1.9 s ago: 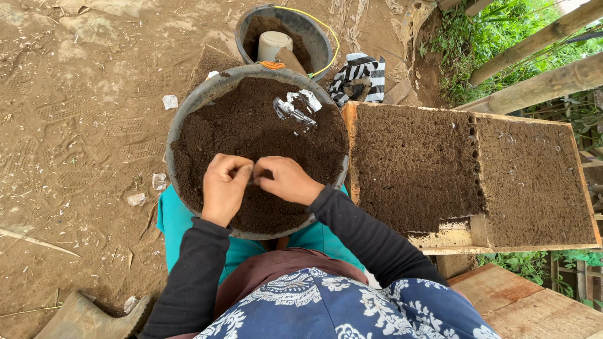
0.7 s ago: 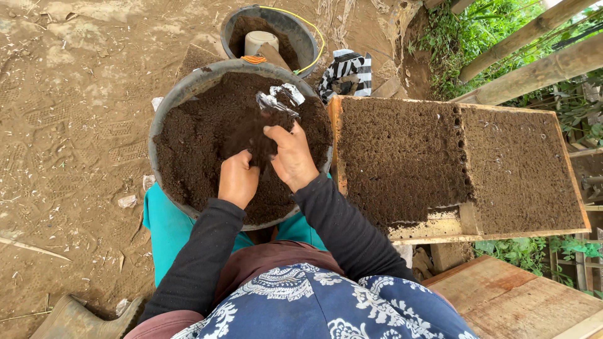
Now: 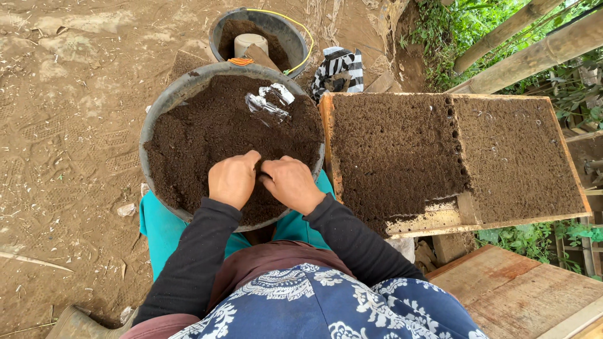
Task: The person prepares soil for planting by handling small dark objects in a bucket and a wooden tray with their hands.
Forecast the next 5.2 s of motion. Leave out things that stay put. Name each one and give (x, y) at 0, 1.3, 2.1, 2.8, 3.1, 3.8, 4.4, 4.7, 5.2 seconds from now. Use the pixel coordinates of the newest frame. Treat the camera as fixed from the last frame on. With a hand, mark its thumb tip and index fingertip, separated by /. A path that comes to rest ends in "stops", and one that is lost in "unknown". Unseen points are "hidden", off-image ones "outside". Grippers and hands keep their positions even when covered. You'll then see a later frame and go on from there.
small clear plastic seedling bag: (259, 168) (231, 163) (238, 151) (232, 166) (230, 170) (238, 164) (407, 167) (453, 204) hidden
left hand: (250, 163)/(255, 157) (202, 151)/(220, 153) (228, 144)/(242, 136) (219, 149)/(232, 157) (210, 145)/(226, 157) (208, 145)/(228, 144) (218, 165)/(219, 161) (212, 148)/(211, 158) (216, 156)/(219, 158)
right hand: (265, 175)/(262, 171) (232, 129)/(234, 113) (242, 172)/(235, 153) (243, 168)/(236, 155) (241, 169)/(244, 148) (238, 140)/(245, 128) (405, 165)/(412, 162) (449, 203)/(454, 203) (426, 186)/(427, 181)

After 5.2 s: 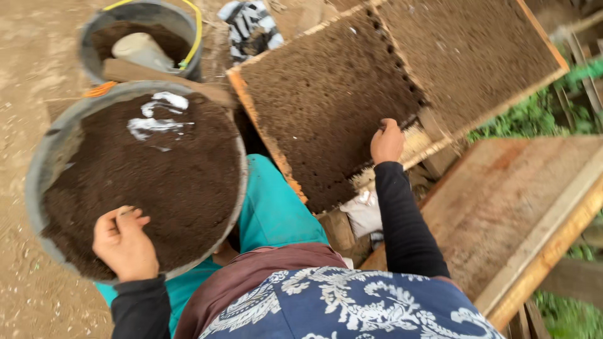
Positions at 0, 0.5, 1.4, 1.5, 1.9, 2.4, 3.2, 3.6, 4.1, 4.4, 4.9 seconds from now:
small clear plastic seedling bag: hidden (168, 127) (186, 178) (182, 185) (170, 199) (179, 199) (169, 195) (177, 191) (184, 196) (158, 205) (153, 210)
left hand: (122, 211)/(127, 211) (112, 232)/(125, 228) (173, 202)/(176, 198) (174, 204)/(176, 200) (156, 200)/(169, 205) (155, 205)/(156, 199) (147, 209)/(148, 201) (162, 201)/(165, 186) (162, 203)/(160, 186) (112, 198)/(137, 203) (90, 215)/(124, 215)
right hand: (377, 129)/(377, 123) (172, 157)/(172, 148) (178, 179)/(181, 183) (179, 185)/(182, 189) (158, 212)/(158, 210) (181, 194)/(179, 189) (101, 157)/(145, 127) (154, 176)/(146, 157) (180, 213)/(176, 208) (165, 218)/(157, 199) (162, 180)/(159, 162)

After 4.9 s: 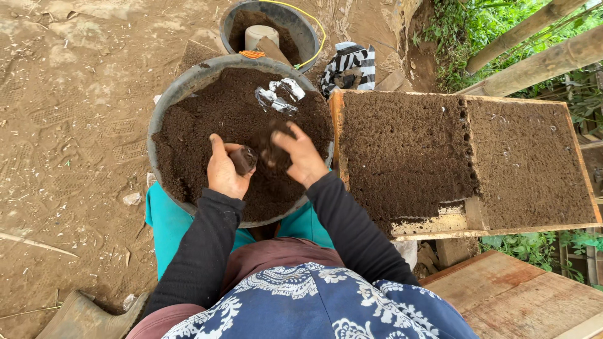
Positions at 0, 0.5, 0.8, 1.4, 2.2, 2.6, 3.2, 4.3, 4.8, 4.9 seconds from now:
small clear plastic seedling bag: (244, 160) (251, 156) (256, 152) (466, 206) hidden hidden hidden hidden hidden hidden
small clear plastic seedling bag: hidden hidden hidden hidden hidden (266, 97) (271, 154) (246, 162) (212, 151) (214, 153)
left hand: (213, 137)/(237, 151) (219, 143)/(240, 147) (220, 140)/(247, 143) (216, 142)/(219, 151) (224, 149)/(229, 153) (210, 158)/(221, 163) (266, 160)/(265, 158) (241, 157)/(242, 153) (191, 143)/(197, 132) (187, 147)/(193, 132)
right hand: (271, 139)/(272, 126) (251, 131)/(259, 116) (251, 157)/(261, 142) (460, 203)/(468, 205) (379, 144)/(382, 142) (273, 138)/(278, 121) (279, 152)/(278, 145) (254, 160)/(250, 152) (248, 158)/(244, 142) (251, 154)/(250, 135)

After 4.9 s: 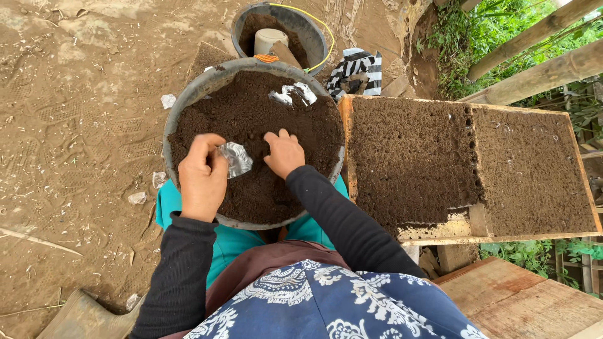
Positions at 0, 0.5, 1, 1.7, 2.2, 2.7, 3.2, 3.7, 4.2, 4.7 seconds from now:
small clear plastic seedling bag: (235, 159) (262, 164) (267, 161) (259, 159) (254, 161) (256, 162) (269, 161) (459, 207) hidden hidden
left hand: (213, 154)/(220, 140) (256, 164)/(260, 157) (268, 168)/(278, 159) (243, 138)/(257, 150) (233, 143)/(249, 153) (230, 149)/(250, 153) (238, 141)/(265, 151) (234, 149)/(237, 157) (239, 156)/(244, 159) (242, 167)/(249, 170)
right hand: (267, 160)/(266, 141) (281, 113)/(282, 105) (285, 143)/(282, 127) (285, 173)/(283, 156) (282, 142)/(286, 130) (267, 132)/(273, 117) (277, 166)/(281, 151) (463, 203)/(467, 201) (448, 212)/(447, 210) (325, 109)/(321, 106)

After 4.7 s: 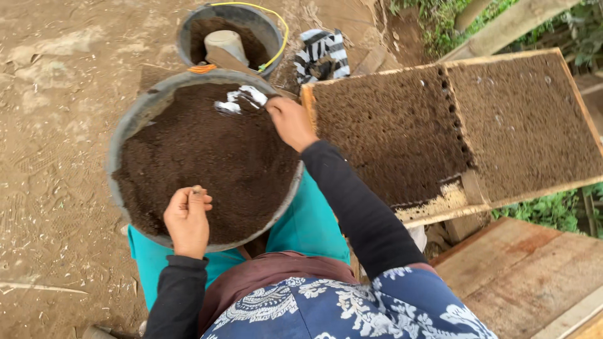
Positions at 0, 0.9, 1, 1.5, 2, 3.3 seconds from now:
small clear plastic seedling bag: (229, 107) (222, 158) (222, 167) (149, 142) hidden (254, 130)
left hand: (192, 190)/(202, 192) (214, 160)/(220, 154) (210, 165)/(218, 158) (157, 201)/(173, 204) (132, 226)/(153, 231) (191, 207)/(206, 212)
right hand: (272, 109)/(268, 107) (232, 158)/(227, 155) (227, 164)/(222, 165) (155, 148)/(158, 149) (194, 176)/(203, 182) (267, 137)/(268, 137)

